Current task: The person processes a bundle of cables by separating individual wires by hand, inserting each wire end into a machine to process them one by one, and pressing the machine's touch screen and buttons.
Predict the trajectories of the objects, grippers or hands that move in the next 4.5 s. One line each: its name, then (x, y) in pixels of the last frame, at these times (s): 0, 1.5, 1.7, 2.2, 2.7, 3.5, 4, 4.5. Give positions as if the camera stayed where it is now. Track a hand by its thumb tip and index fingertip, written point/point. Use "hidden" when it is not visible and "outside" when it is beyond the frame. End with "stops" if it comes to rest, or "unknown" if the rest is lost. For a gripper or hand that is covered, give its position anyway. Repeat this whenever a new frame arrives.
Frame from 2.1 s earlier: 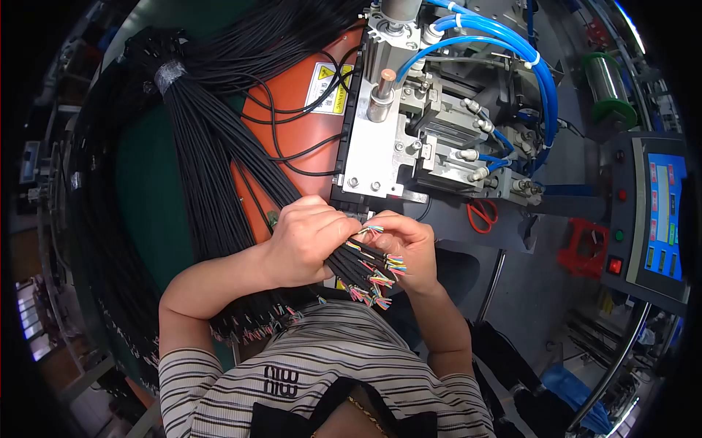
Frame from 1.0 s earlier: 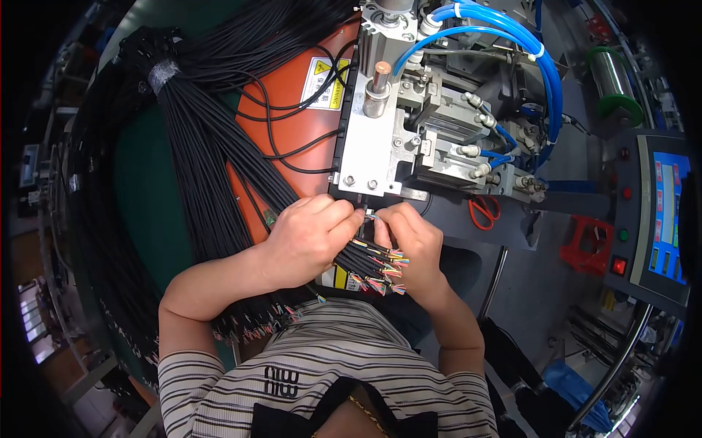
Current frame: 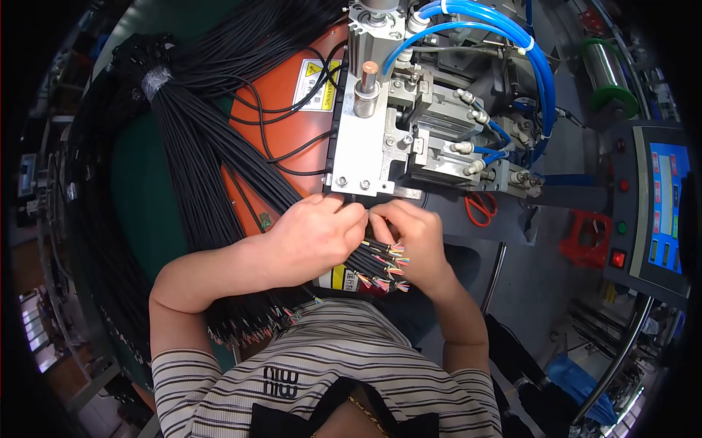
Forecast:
bundle of black cables with colored wire ends: (259, 175) (250, 178) (242, 170) (240, 171) (248, 177) (247, 174) stops
single black cable: hidden (364, 222) (349, 242) (351, 242) (351, 231) (345, 230) stops
left hand: (343, 241)/(358, 219) (327, 255)/(345, 221) (320, 255)/(313, 237) (322, 255)/(325, 240) (345, 247)/(345, 226) (329, 264)/(338, 236) (329, 267)/(338, 237) (320, 270)/(336, 237)
right hand: (374, 220)/(375, 218) (382, 233)/(366, 209) (374, 255)/(354, 241) (362, 257)/(354, 240) (332, 241)/(349, 211) (359, 245)/(349, 224) (362, 242)/(350, 223) (357, 248)/(345, 229)

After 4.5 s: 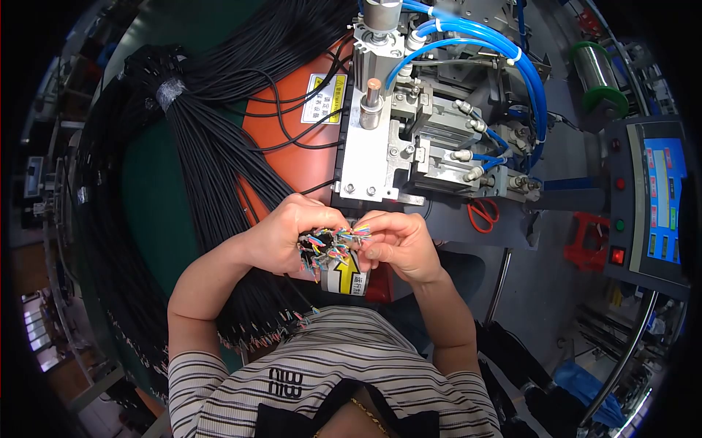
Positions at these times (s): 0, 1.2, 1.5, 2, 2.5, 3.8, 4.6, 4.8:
single black cable: (353, 235) (370, 220) (372, 220) (374, 221) (374, 220) hidden hidden hidden
left hand: (329, 272)/(345, 241) (343, 247)/(367, 221) (346, 249)/(354, 233) (347, 246)/(369, 221) (346, 248)/(358, 230) (336, 261)/(353, 231) (345, 254)/(352, 226) (347, 258)/(351, 228)
right hand: (364, 251)/(353, 233) (376, 228)/(381, 225) (381, 227)/(390, 230) (384, 224)/(384, 213) (386, 228)/(387, 218) (370, 242)/(364, 225) (356, 229)/(360, 215) (351, 239)/(357, 215)

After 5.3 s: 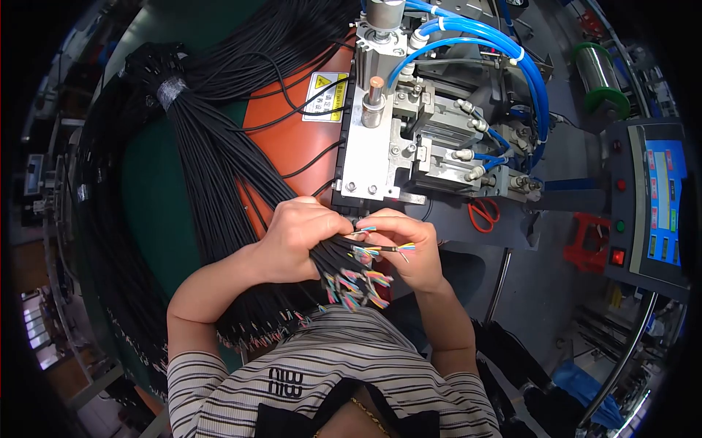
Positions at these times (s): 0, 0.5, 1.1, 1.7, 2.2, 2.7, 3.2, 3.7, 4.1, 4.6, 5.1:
bundle of black cables with colored wire ends: (262, 181) (256, 176) (266, 181) (267, 183) (267, 182) (254, 168) (258, 181) (262, 179) (263, 181) (258, 178) (259, 178)
single black cable: (358, 232) (352, 233) (369, 219) (370, 218) (370, 220) hidden hidden hidden hidden hidden hidden
left hand: (347, 259)/(345, 234) (333, 253)/(335, 238) (347, 240)/(362, 219) (348, 246)/(367, 221) (341, 240)/(360, 219) (326, 234)/(333, 215) (348, 259)/(352, 232) (351, 251)/(357, 229) (355, 254)/(352, 233) (343, 264)/(343, 245) (342, 257)/(349, 237)
right hand: (366, 240)/(356, 226) (357, 235)/(355, 226) (375, 227)/(385, 229) (379, 227)/(381, 223) (382, 230)/(384, 224) (365, 247)/(362, 228) (374, 239)/(371, 221) (365, 234)/(371, 210) (371, 237)/(362, 223) (366, 241)/(357, 230) (364, 238)/(360, 228)

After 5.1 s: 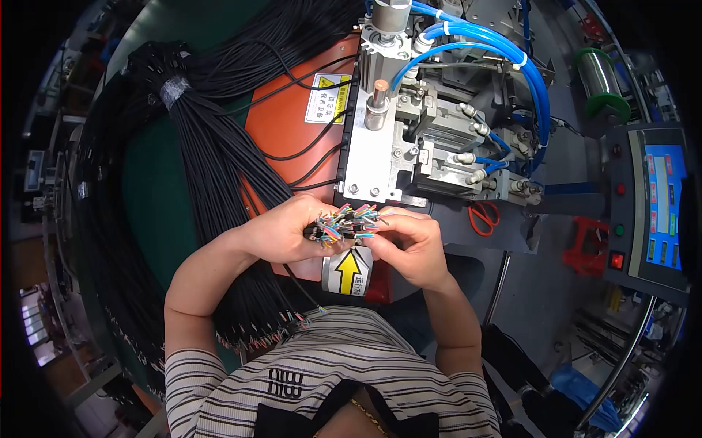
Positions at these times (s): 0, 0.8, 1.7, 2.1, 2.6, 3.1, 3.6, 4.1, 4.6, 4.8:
bundle of black cables with colored wire ends: (261, 178) (269, 185) (270, 185) (269, 185) (269, 184) (253, 166) (258, 176) (264, 181) stops
single black cable: (358, 235) (370, 222) (375, 220) (375, 220) (374, 220) (354, 217) hidden hidden hidden hidden
left hand: (343, 259)/(350, 239) (348, 242)/(363, 221) (346, 249)/(367, 224) (349, 247)/(367, 223) (349, 248)/(372, 221) (317, 233)/(334, 213) (348, 250)/(361, 226) (357, 262)/(362, 230) (355, 258)/(359, 228) (352, 252)/(358, 231)
right hand: (365, 240)/(362, 230) (378, 227)/(383, 224) (380, 230)/(382, 222) (382, 226)/(383, 221) (383, 225)/(384, 218) (380, 222)/(383, 223) (372, 241)/(369, 225) (378, 233)/(369, 222) (381, 232)/(376, 217) (382, 230)/(375, 219)

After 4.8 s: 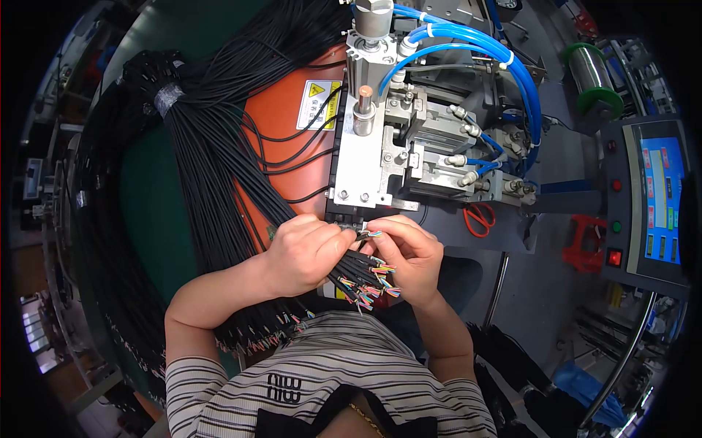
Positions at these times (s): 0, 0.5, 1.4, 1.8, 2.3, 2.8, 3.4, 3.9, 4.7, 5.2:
left hand: (345, 257)/(350, 236) (349, 260)/(349, 239) (342, 255)/(339, 245) (342, 257)/(356, 229) (340, 257)/(363, 230) (340, 254)/(362, 227) (339, 253)/(363, 227) (328, 243)/(344, 225) (330, 258)/(346, 236) (353, 253)/(347, 233)

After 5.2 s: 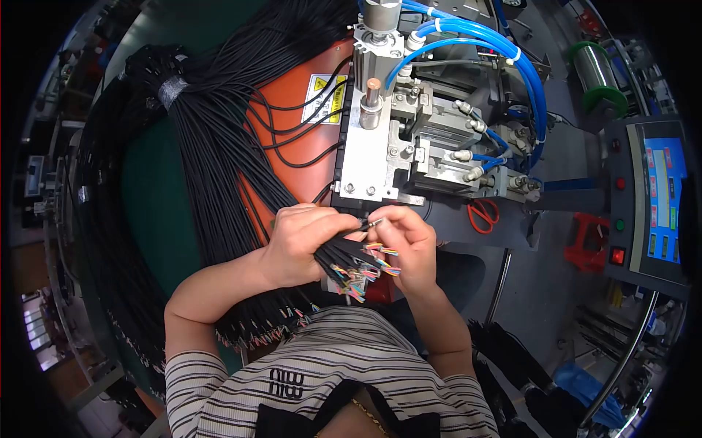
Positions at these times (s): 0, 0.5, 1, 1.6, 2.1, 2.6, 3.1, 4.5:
left hand: (358, 247)/(353, 227) (356, 252)/(352, 233) (357, 255)/(352, 238) (344, 264)/(344, 247) (350, 252)/(363, 219) (344, 245)/(360, 219) (344, 248)/(369, 219) (345, 249)/(367, 218)
right hand: (378, 225)/(369, 216) (356, 250)/(360, 216) (370, 238)/(360, 227) (368, 242)/(361, 233) (379, 225)/(387, 232) (377, 225)/(380, 223) stops

